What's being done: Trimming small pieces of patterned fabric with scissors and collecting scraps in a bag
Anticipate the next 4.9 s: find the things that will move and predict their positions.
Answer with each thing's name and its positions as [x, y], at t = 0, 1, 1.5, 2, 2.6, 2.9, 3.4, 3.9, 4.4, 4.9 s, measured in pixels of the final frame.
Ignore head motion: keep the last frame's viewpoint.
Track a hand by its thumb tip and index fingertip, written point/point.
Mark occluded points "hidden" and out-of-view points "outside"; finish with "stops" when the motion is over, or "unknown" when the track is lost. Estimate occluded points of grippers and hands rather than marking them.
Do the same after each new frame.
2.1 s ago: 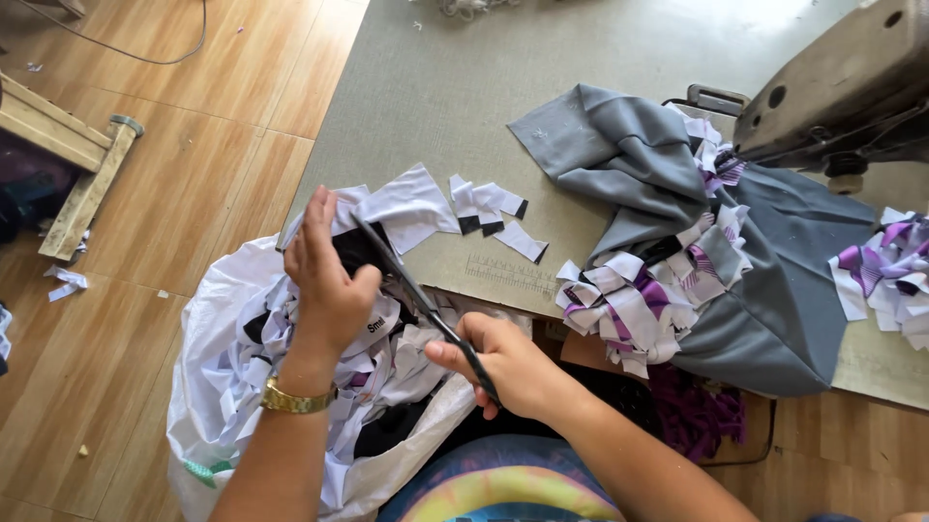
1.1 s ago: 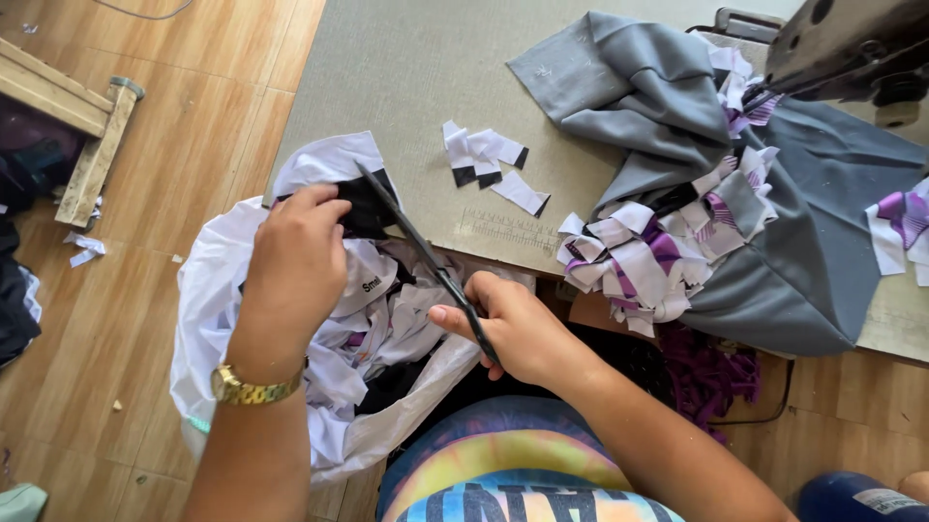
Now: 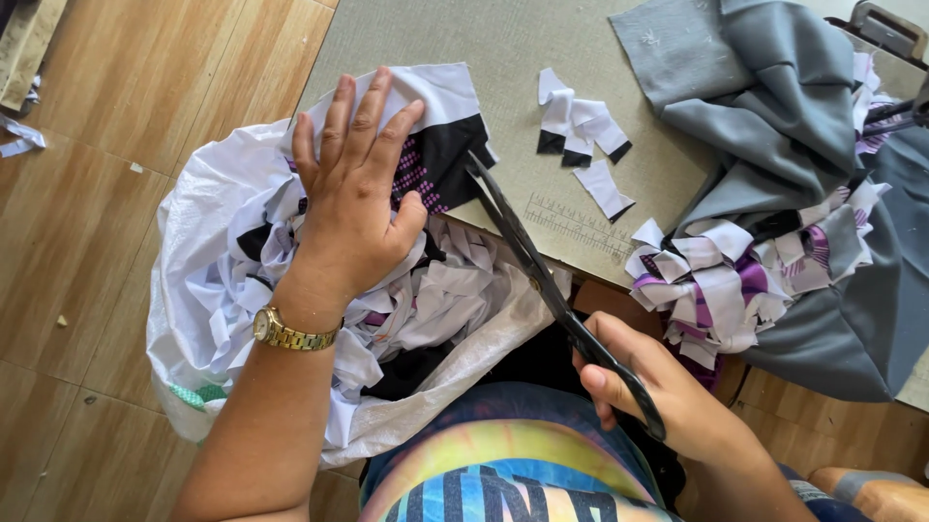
large black scissors: [552, 294] [536, 280] [528, 271] [507, 230] [538, 217] [555, 219] [594, 328] [542, 287] [560, 288] [536, 285]
white, black and purple patterned fabric piece: [401, 139] [408, 149] [411, 149] [409, 147] [426, 148] [434, 158] [415, 133] [404, 136] [402, 135] [424, 140]
left hand: [413, 204]/[423, 108] [424, 211]/[424, 111] [425, 211]/[424, 113] [423, 210]/[424, 114] [462, 191]/[464, 122] [465, 194]/[418, 108] [435, 158]/[392, 70] [448, 175]/[400, 77] [384, 139]/[381, 61] [385, 119]/[333, 33]
right hand: [580, 371]/[580, 370] [550, 346]/[557, 353] [532, 325]/[559, 341] [504, 288]/[536, 305] [526, 271]/[562, 294] [546, 267]/[579, 294] [628, 414]/[631, 420] [563, 372]/[562, 368] [569, 356]/[573, 362] [547, 353]/[561, 357]

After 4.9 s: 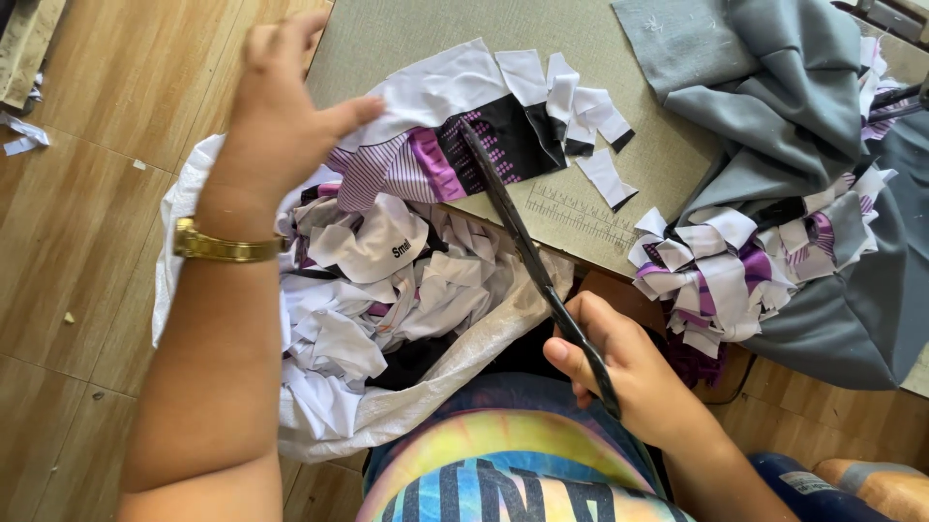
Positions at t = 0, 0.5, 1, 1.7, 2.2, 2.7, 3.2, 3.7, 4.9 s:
large black scissors: [537, 276] [545, 272] [595, 257] [612, 338] [572, 305] [565, 288] [567, 288] [558, 262] [582, 210]
white, black and purple patterned fabric piece: [424, 130] [435, 129] [393, 106] [409, 129] [407, 128] [410, 128] [408, 128] [410, 129] [399, 129]
white and black fabric strip: [533, 106] [533, 106] [552, 103] stops
left hand: [384, 110]/[331, 23] [431, 164]/[418, 112] [408, 149]/[413, 103] [461, 192]/[432, 130] [456, 202]/[431, 140] [465, 201]/[436, 140] stops
right hand: [548, 343]/[562, 347] [562, 346]/[571, 350] [611, 309]/[598, 329] [645, 430]/[609, 420] [598, 391]/[584, 390] [584, 366]/[573, 367] [573, 362]/[589, 375] [556, 327]/[583, 345] [577, 274]/[605, 298]

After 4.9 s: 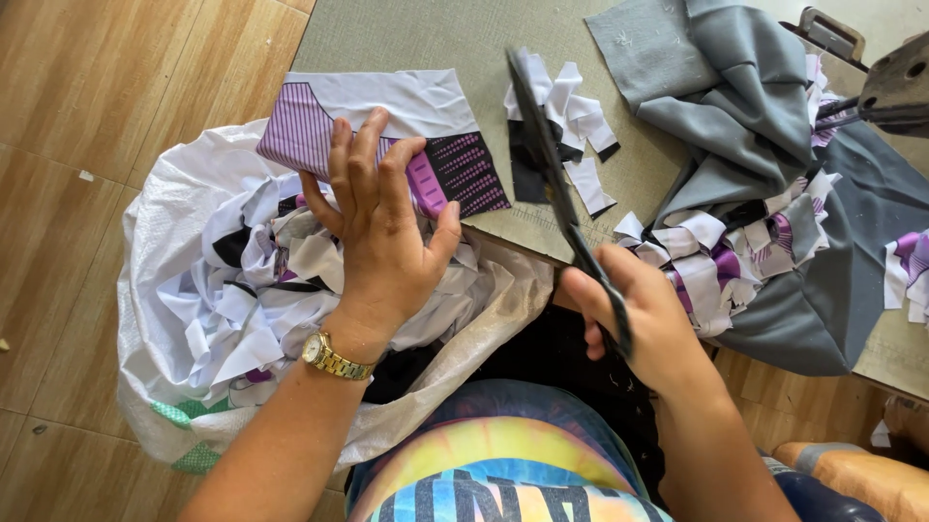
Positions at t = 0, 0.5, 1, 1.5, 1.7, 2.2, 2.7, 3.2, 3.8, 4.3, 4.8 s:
large black scissors: [566, 215] [582, 349] [527, 300] [524, 287] [518, 265] [507, 238] [503, 221] [560, 199] [568, 329] [522, 280] [507, 257]
white, black and purple patterned fabric piece: [383, 136] [377, 137] [376, 136] [377, 136] [371, 138] [371, 139] [364, 138] [370, 139] [376, 131] [371, 136] [369, 136]
white and black strip with purple dots: hidden hidden hidden hidden hidden hidden [470, 126] [515, 129] [509, 135] stops
left hand: [454, 212]/[423, 149] [444, 197]/[428, 143] [447, 197]/[428, 145] [446, 198]/[428, 145] [446, 200]/[427, 143] [447, 199]/[424, 144] [447, 197]/[424, 143] [426, 186]/[419, 134] [430, 181]/[384, 124] stops
right hand: [565, 277]/[591, 300] [610, 430]/[616, 436] [536, 375]/[546, 385] [537, 355]/[554, 370] [523, 335]/[550, 351] [510, 294]/[542, 316] [501, 273]/[545, 295] [555, 250]/[588, 276] [590, 404]/[589, 408] [537, 357]/[557, 369] [512, 320]/[547, 335]

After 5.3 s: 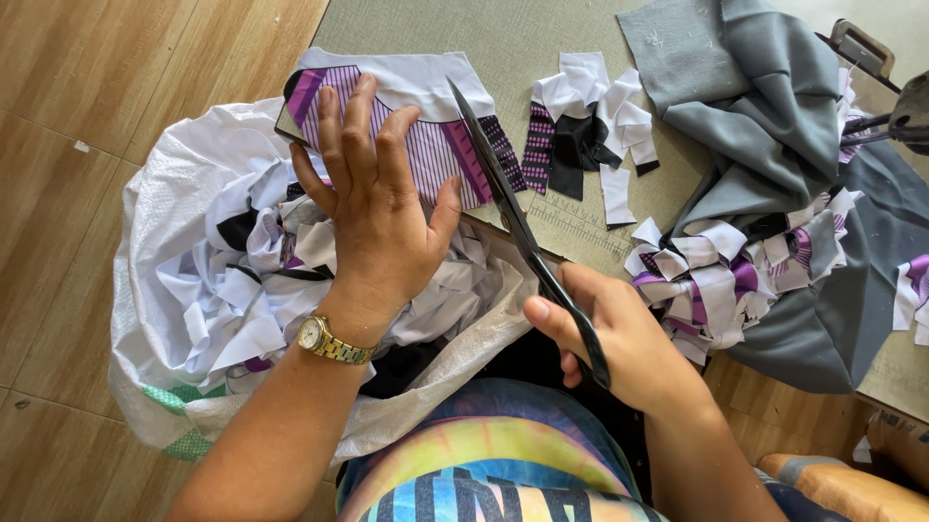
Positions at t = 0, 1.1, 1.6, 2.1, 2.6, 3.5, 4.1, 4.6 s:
large black scissors: [525, 244] [575, 208] [603, 336] [544, 291] [540, 284] [528, 237] [544, 189] [586, 315]
white, black and purple patterned fabric piece: [395, 128] [392, 125] [425, 111] [412, 115] stops
white and black strip with purple dots: [539, 135] [544, 137] [559, 147] stops
white, purple and black fabric strip: hidden [526, 139] [540, 152] stops
left hand: [453, 183]/[418, 120] [468, 174]/[419, 97] [425, 154]/[410, 78] [421, 176]/[389, 99] [419, 177]/[390, 100] [419, 181]/[386, 99] [420, 178]/[389, 99] [412, 163]/[364, 83]
right hand: [525, 301]/[558, 324] [568, 253]/[615, 276] [639, 422]/[623, 424] [554, 362]/[566, 372] [547, 356]/[568, 369] [525, 291]/[565, 315] [535, 239]/[581, 263] [606, 394]/[616, 400]

